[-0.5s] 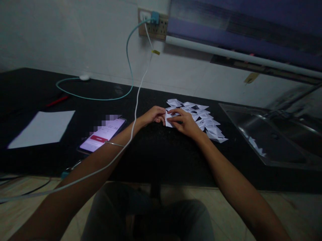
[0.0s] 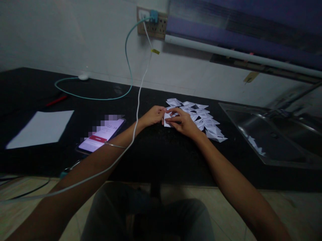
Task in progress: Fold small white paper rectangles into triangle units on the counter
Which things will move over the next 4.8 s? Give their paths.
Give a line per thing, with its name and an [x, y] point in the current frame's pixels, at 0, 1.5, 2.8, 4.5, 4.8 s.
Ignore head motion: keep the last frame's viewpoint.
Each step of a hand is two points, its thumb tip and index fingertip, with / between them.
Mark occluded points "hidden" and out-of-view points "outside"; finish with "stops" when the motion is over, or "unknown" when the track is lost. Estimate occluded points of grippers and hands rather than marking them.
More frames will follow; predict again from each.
left hand: [169, 110]/[167, 117] [171, 112]/[166, 118] [172, 112]/[169, 122] [172, 111]/[171, 111] [173, 117]/[168, 118]
right hand: [169, 123]/[164, 123] [168, 116]/[166, 119] [167, 119]/[171, 113] unknown

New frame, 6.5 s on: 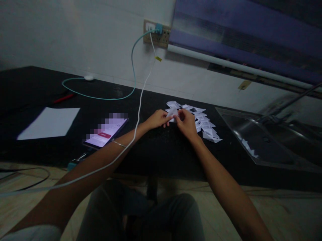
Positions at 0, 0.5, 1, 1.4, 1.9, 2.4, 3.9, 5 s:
folded white paper piece: [172, 114] [170, 110] [168, 108] [169, 108] [170, 108] [172, 111] [173, 113] [172, 118]
left hand: [174, 118]/[169, 124] [173, 113]/[169, 121] [171, 111]/[169, 119] [172, 111]/[169, 117] [173, 112]/[170, 117] [174, 117]/[168, 123] [170, 109]/[171, 101] [174, 120]/[172, 119]
right hand: [175, 116]/[177, 117] [170, 120]/[172, 106] [167, 121]/[169, 105] [172, 118]/[172, 104] [176, 114]/[176, 112] [175, 116]/[176, 115] [178, 112]/[179, 112] [174, 120]/[174, 116]

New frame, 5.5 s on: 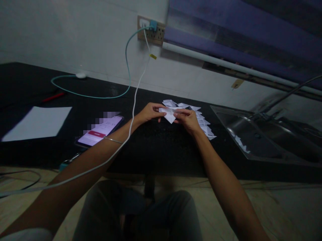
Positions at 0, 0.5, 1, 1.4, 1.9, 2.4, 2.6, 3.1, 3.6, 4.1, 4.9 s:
left hand: [167, 115]/[169, 110] [165, 113]/[168, 111] [166, 108]/[166, 112] [171, 114]/[169, 122] [171, 115]/[166, 127] [171, 113]/[168, 124] [170, 112]/[168, 122] [170, 112]/[167, 122] [170, 114]/[164, 123] [168, 115]/[164, 121] [173, 122]/[166, 127]
right hand: [174, 114]/[174, 111] [175, 115]/[175, 111] [175, 117]/[172, 114] [173, 117]/[171, 115] [170, 115]/[174, 102] [166, 115]/[167, 110] [168, 114]/[167, 111] [168, 115]/[168, 111] [168, 116]/[168, 112] [171, 110]/[169, 113] [173, 108]/[171, 115]

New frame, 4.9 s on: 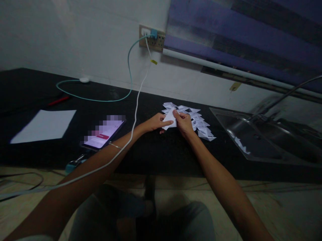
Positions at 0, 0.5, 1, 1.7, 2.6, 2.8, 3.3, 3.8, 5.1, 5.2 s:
folded white paper piece: [170, 119] [172, 118] [172, 118] [175, 113] [171, 109] stops
left hand: [174, 124]/[167, 128] [176, 122]/[166, 132] [177, 122]/[166, 131] [173, 117]/[169, 124] [167, 106]/[165, 113] [167, 105]/[164, 115] [167, 107]/[167, 114] [167, 107]/[168, 109] [168, 106]/[169, 106] [167, 105]/[168, 104]
right hand: [173, 110]/[171, 117] [176, 109]/[177, 119] [178, 108]/[179, 119] [182, 106]/[180, 116] [178, 108]/[179, 111] [178, 108]/[180, 111] [178, 111]/[180, 112] [177, 109]/[177, 110] [177, 108]/[178, 107] [177, 108]/[179, 106]

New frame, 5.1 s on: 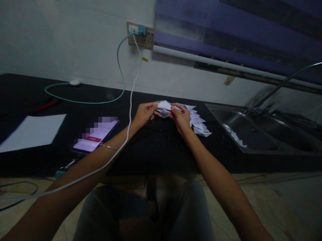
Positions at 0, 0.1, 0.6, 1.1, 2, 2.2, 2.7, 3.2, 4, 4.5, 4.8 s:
folded white paper piece: [164, 106] [164, 105] [161, 105] [161, 105] [157, 108] [158, 109] [163, 107] [156, 102] [159, 103] [163, 105] [157, 107]
left hand: [161, 104]/[162, 104] [160, 104]/[161, 102] [165, 108]/[165, 111] [155, 98]/[161, 109] [155, 107]/[155, 109] [156, 108]/[155, 109] [164, 112]/[161, 113] [159, 107]/[156, 110] [163, 108]/[160, 110] [162, 105]/[161, 110] [158, 104]/[159, 107]
right hand: [170, 106]/[172, 105] [171, 106]/[173, 104] [168, 106]/[171, 108] [168, 106]/[170, 108] [163, 115]/[162, 112] [161, 116]/[161, 112] [166, 112]/[171, 109] [172, 105]/[172, 108] [165, 110]/[164, 112] [163, 111]/[165, 115] [159, 116]/[157, 120]

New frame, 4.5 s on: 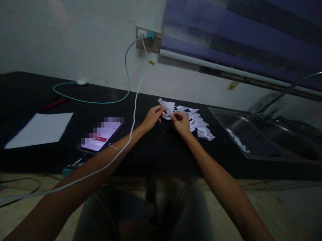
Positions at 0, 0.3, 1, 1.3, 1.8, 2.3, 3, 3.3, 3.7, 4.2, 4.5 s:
folded white paper piece: [168, 107] [162, 110] [167, 117] [168, 121] [167, 119] [166, 118] [166, 121] [168, 121] stops
left hand: [167, 108]/[166, 112] [163, 106]/[164, 110] [171, 116]/[171, 120] [173, 121]/[174, 122] [168, 116]/[165, 122] [167, 115]/[166, 120] [168, 114]/[167, 122] [169, 118]/[167, 123] [156, 119]/[148, 111] [151, 115]/[143, 111] [169, 115]/[167, 124]
right hand: [168, 113]/[169, 117] [163, 118]/[161, 122] [172, 112]/[171, 116] [171, 116]/[171, 118] [173, 112]/[172, 113] [170, 114]/[168, 115] [170, 114]/[170, 117] [172, 113]/[172, 117] stops

